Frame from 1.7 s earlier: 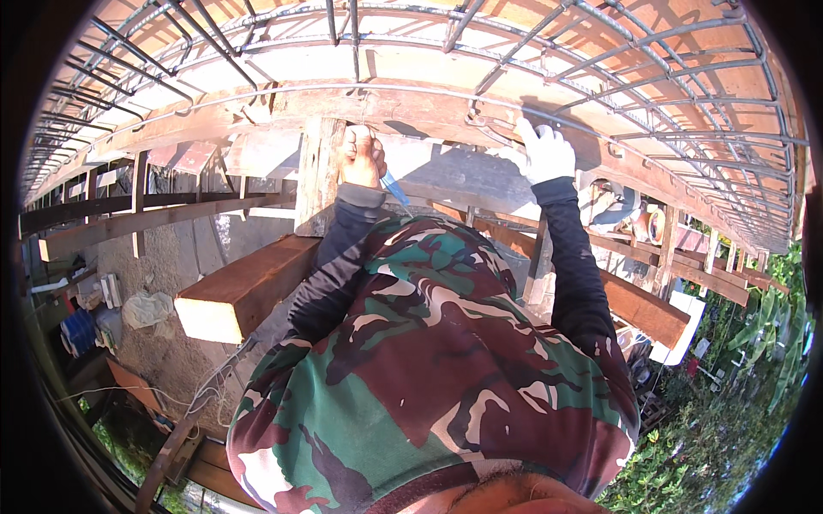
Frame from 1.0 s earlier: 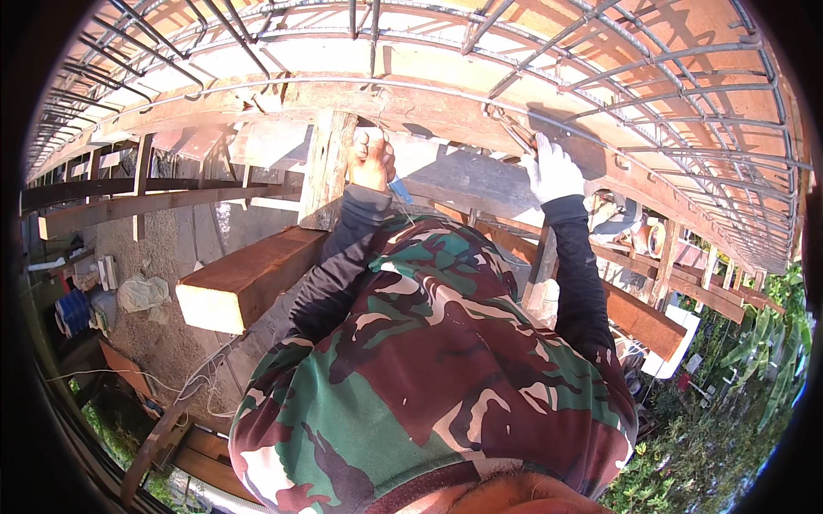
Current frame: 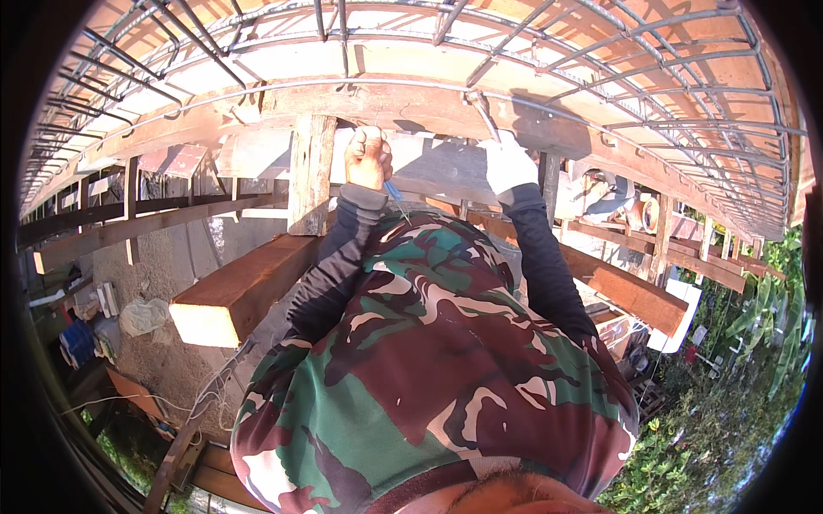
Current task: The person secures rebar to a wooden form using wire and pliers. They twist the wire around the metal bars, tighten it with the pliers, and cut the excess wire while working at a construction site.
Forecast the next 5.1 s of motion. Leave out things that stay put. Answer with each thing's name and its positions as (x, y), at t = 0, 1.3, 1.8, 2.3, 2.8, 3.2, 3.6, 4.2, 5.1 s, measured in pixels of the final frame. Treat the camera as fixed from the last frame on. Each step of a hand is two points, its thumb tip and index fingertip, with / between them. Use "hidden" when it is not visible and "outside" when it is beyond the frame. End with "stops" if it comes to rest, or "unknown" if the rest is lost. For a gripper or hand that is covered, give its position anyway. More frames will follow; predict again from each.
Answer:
metal pincer pliers: (486, 118) (529, 122) stops
thin tie wire: (387, 180) (446, 105) (442, 72) hidden hidden hidden hidden hidden hidden
thin tie wire: hidden hidden (474, 137) (491, 138) (530, 153) hidden hidden hidden (536, 161)
left hand: (374, 133)/(376, 141) (441, 115)/(444, 117) (455, 89)/(458, 95) (492, 133)/(492, 135) (526, 181)/(520, 171) (639, 309)/(630, 293) (619, 432)/(611, 416) (630, 444)/(613, 436) (517, 161)/(515, 155)
right hand: (488, 156)/(493, 147) (456, 163)/(456, 141) (492, 169)/(480, 169) (499, 154)/(499, 146) (538, 160)/(537, 156) (524, 162)/(526, 150) (520, 174)/(521, 170) (529, 172)/(528, 169) (550, 175)/(554, 170)

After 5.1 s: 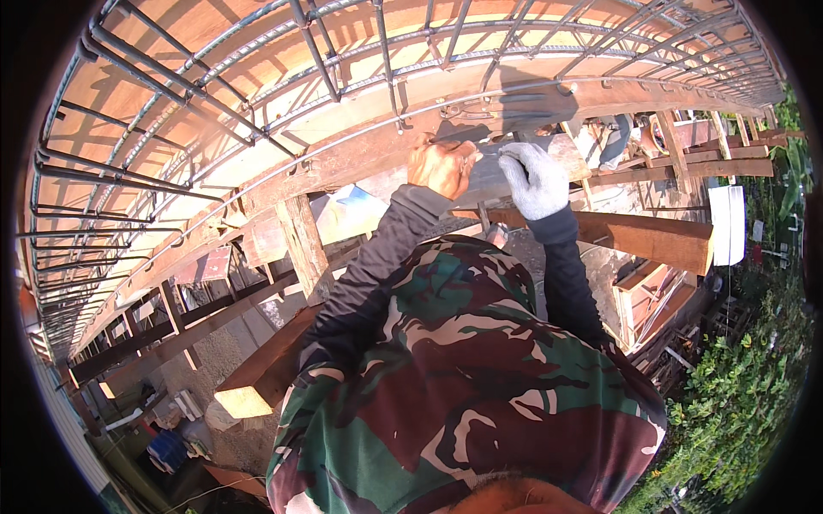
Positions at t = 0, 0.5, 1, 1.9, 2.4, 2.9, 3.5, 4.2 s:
thin tie wire: (490, 150) (510, 133) (509, 131) (519, 98) (496, 95) (482, 91) (476, 94) (485, 84)
left hand: (474, 158)/(469, 154) (496, 133)/(485, 133) (495, 128)/(485, 127) (476, 128)/(470, 116) (465, 126)/(460, 120) (463, 99)/(461, 90) (459, 102)/(459, 90) (468, 107)/(471, 99)
right hand: (509, 158)/(511, 151) (529, 138)/(530, 129) (523, 138)/(527, 132) (518, 98)/(524, 94) (502, 99)/(502, 91) (493, 87)/(499, 81) stops

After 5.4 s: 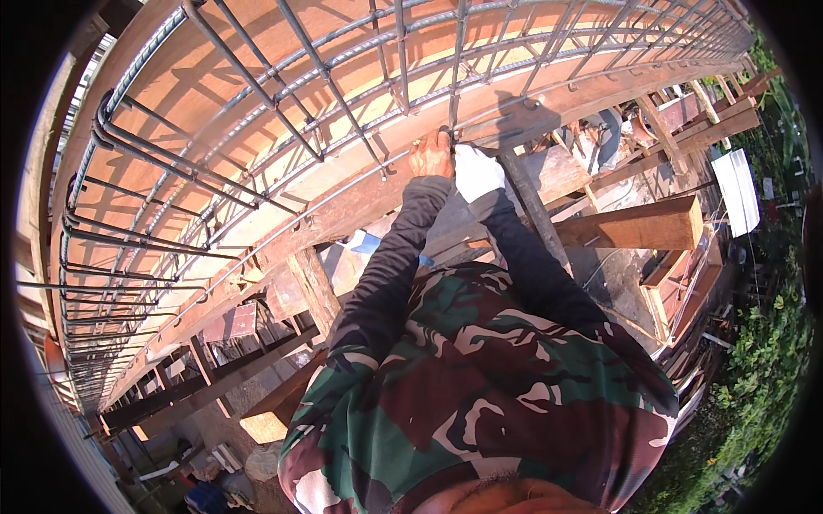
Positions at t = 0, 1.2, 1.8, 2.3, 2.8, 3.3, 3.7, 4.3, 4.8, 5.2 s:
metal pincer pliers: (458, 159) (458, 159) (458, 159) (458, 159) (458, 159) (458, 159) (469, 169) (465, 191) (454, 191) (451, 188)
left hand: (446, 147)/(443, 142) (445, 138)/(448, 145) (449, 139)/(439, 143) (450, 148)/(444, 142) (445, 147)/(441, 140) (448, 147)/(444, 139) (447, 143)/(442, 137) (444, 145)/(441, 145) (450, 153)/(442, 151) (455, 160)/(464, 173)
right hand: (460, 158)/(460, 152) (447, 169)/(445, 165) (474, 156)/(477, 147) (492, 141)/(486, 123) (489, 170)/(489, 153) (490, 174)/(486, 159) (485, 170)/(476, 154) (471, 232)/(471, 211) (467, 224)/(467, 205) (447, 210)/(445, 205)

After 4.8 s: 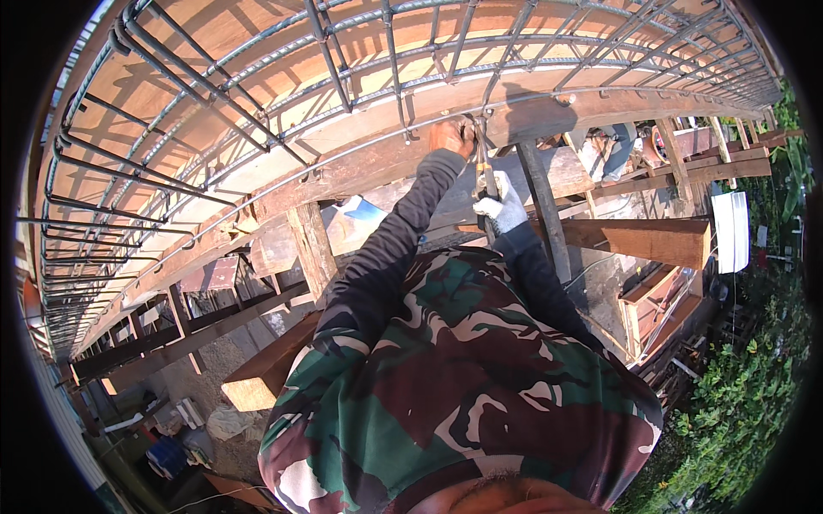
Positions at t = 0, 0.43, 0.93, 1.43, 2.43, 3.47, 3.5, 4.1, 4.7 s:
metal pincer pliers: (484, 167) (481, 165) (483, 159) (465, 171) (465, 159) (460, 169) (462, 169) (476, 147) (467, 163)
left hand: (473, 131)/(464, 128) (479, 139)/(483, 154) (502, 146)/(480, 155) (495, 147)/(496, 162) (480, 165)/(456, 158) (497, 157)/(490, 176) (498, 160)/(486, 176) (498, 177)/(473, 170) (459, 134)/(455, 128)
right hand: (479, 205)/(483, 185) (462, 187)/(460, 181) (461, 202)/(464, 192) (470, 190)/(455, 192) (455, 181)/(443, 189) (464, 201)/(456, 206) (462, 203)/(454, 205) (449, 222)/(447, 209) (449, 191)/(446, 194)

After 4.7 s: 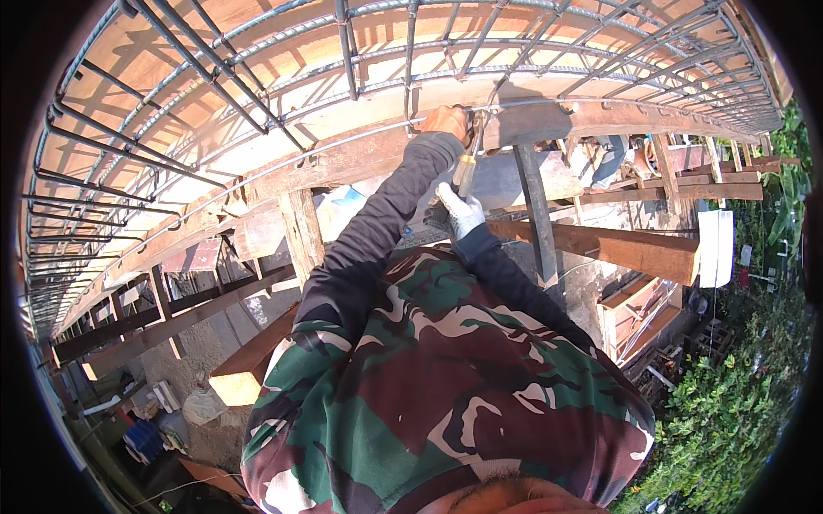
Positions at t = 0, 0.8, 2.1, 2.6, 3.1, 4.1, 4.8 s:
metal pincer pliers: (468, 161) hidden (516, 131) (518, 125) stops
thin tie wire: hidden hidden (446, 130) (411, 138) (382, 157) (368, 181) (330, 105)
left hand: (462, 131)/(458, 124) (477, 135)/(475, 135) (440, 143)/(445, 156) (411, 148)/(419, 156) (388, 168)/(392, 174) (365, 178)/(355, 190) (317, 151)/(304, 160)
right hand: (446, 187)/(443, 189) (460, 179)/(455, 188) (528, 120)/(503, 130) (534, 123)/(518, 140) (390, 163)/(386, 158) (389, 179)/(383, 172) (330, 104)/(327, 96)

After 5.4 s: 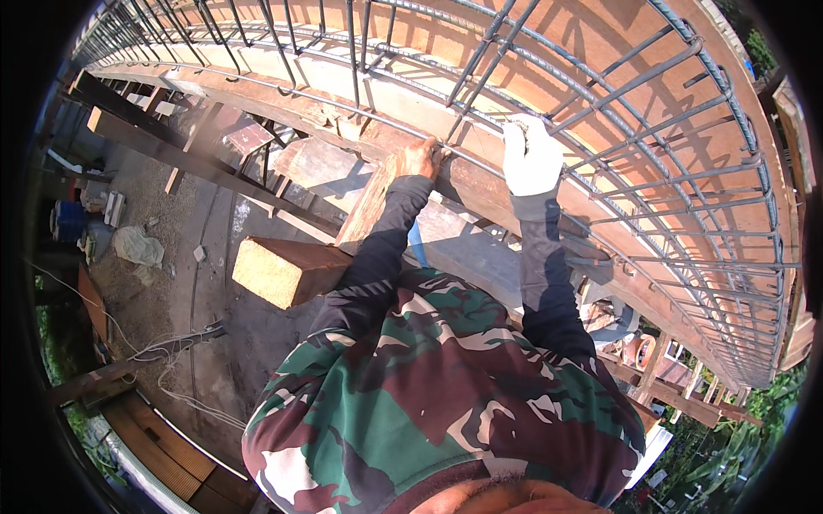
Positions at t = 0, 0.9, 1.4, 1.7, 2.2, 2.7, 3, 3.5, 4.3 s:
thin tie wire: (514, 123) (462, 144) (459, 150) (460, 150) (454, 143) (441, 145) (449, 147) stops
left hand: (444, 150)/(435, 142) (443, 143)/(450, 127) (437, 160)/(446, 146) (435, 160)/(440, 145) (415, 143)/(405, 137) (429, 147)/(424, 139) (436, 150)/(434, 137) (444, 152)/(434, 138) (449, 153)/(442, 144)
right hand: (514, 128)/(515, 123) (475, 156)/(477, 152) (471, 157)/(471, 151) (475, 155)/(473, 148) (469, 145)/(470, 142) (448, 152)/(454, 147) (464, 143)/(466, 139) (458, 145)/(460, 141) (461, 148)/(459, 139)

